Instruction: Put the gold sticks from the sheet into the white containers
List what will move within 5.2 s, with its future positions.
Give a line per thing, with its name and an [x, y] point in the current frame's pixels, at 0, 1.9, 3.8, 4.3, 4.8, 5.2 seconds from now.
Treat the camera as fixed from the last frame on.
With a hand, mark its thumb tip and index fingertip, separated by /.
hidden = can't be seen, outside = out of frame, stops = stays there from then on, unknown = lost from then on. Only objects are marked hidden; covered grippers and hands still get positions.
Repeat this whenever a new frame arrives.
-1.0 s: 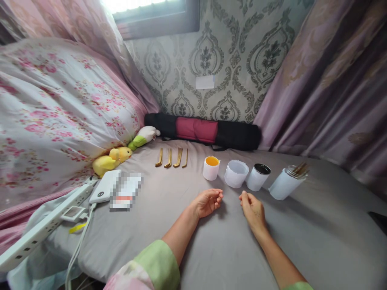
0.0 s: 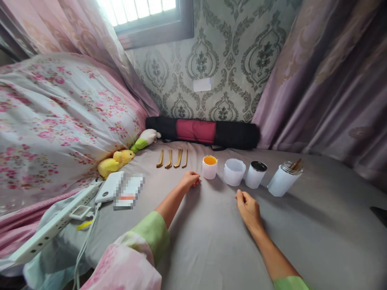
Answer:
left hand: [200, 177]/[201, 177] [185, 166]/[185, 164] [184, 165]/[185, 163] unknown

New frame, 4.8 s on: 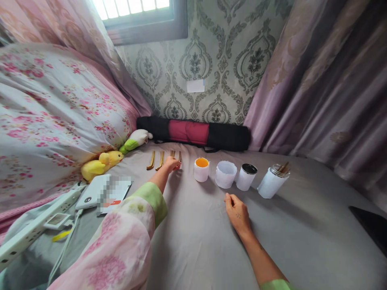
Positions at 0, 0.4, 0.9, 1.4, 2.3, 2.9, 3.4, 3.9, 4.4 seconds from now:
gold stick with bent tip: [180, 159] [182, 160] [183, 166] [185, 170] [198, 168] [218, 173] [229, 185] [232, 188] [233, 195]
left hand: [183, 164]/[180, 164] [185, 165]/[184, 166] [187, 173]/[187, 171] [191, 177]/[192, 176] [203, 190]/[206, 185] [208, 197]/[215, 193] [212, 201]/[218, 196] [212, 201]/[218, 197] [212, 201]/[218, 199]
right hand: [227, 195]/[225, 203] [227, 195]/[225, 203] [227, 195]/[225, 203] [226, 195]/[225, 203] [230, 195]/[227, 202] [231, 195]/[227, 200] [231, 197]/[226, 194] stops

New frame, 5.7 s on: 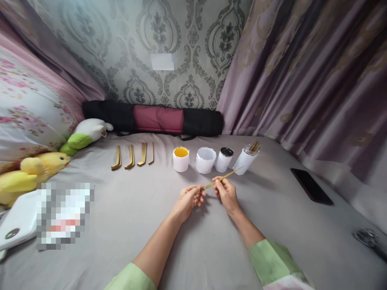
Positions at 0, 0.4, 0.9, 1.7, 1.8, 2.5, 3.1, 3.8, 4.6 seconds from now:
gold stick with bent tip: [223, 178] [221, 179] [220, 182] [221, 182] [221, 182] [231, 181] [276, 159] [305, 139] [273, 144]
left hand: [202, 189]/[205, 188] [203, 190]/[205, 189] [203, 192]/[205, 189] [202, 191]/[204, 189] [202, 191]/[204, 189] [199, 188]/[202, 187] [195, 186]/[198, 184] stops
right hand: [217, 180]/[214, 180] [216, 180]/[213, 181] [225, 178]/[221, 177] [247, 171]/[241, 171] [247, 171]/[241, 171] [259, 169]/[254, 171] [318, 147]/[311, 150] [342, 133]/[333, 133] [305, 126]/[295, 128]

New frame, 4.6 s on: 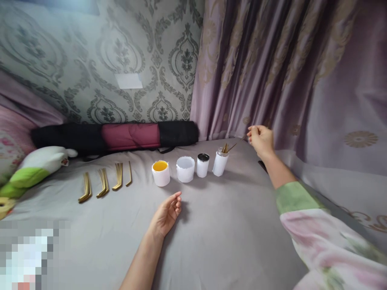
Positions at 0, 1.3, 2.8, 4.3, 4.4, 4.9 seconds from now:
gold stick with bent tip: [236, 144] [224, 155] hidden hidden hidden hidden
right hand: [253, 127]/[248, 129] [231, 144]/[227, 147] [234, 149]/[229, 151] [210, 166]/[207, 172] [207, 168]/[205, 173] [190, 180]/[187, 186]

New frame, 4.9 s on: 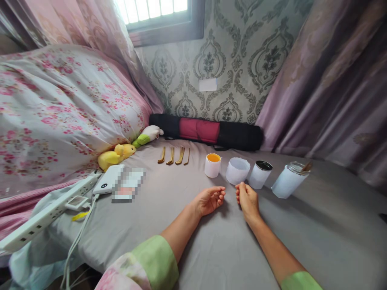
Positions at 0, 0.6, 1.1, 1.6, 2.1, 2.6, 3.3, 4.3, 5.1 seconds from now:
left hand: [222, 190]/[224, 189] [210, 179]/[210, 179] [195, 169]/[194, 169] [187, 165]/[188, 163] [188, 163]/[189, 163] unknown

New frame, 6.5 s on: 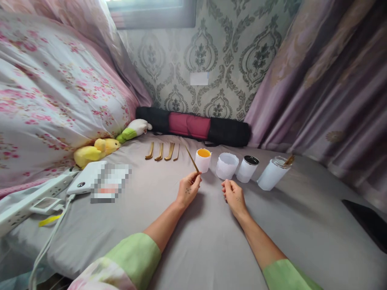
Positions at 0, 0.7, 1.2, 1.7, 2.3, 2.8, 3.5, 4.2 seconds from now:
gold stick with bent tip: [193, 161] [216, 161] [229, 170] [224, 178] [225, 180] [229, 178] stops
left hand: [201, 176]/[203, 173] [209, 186]/[214, 184] [211, 189]/[217, 187] [210, 189]/[216, 187] [209, 189]/[215, 188] [210, 190]/[214, 189] [211, 189]/[214, 189] [211, 186]/[215, 186]

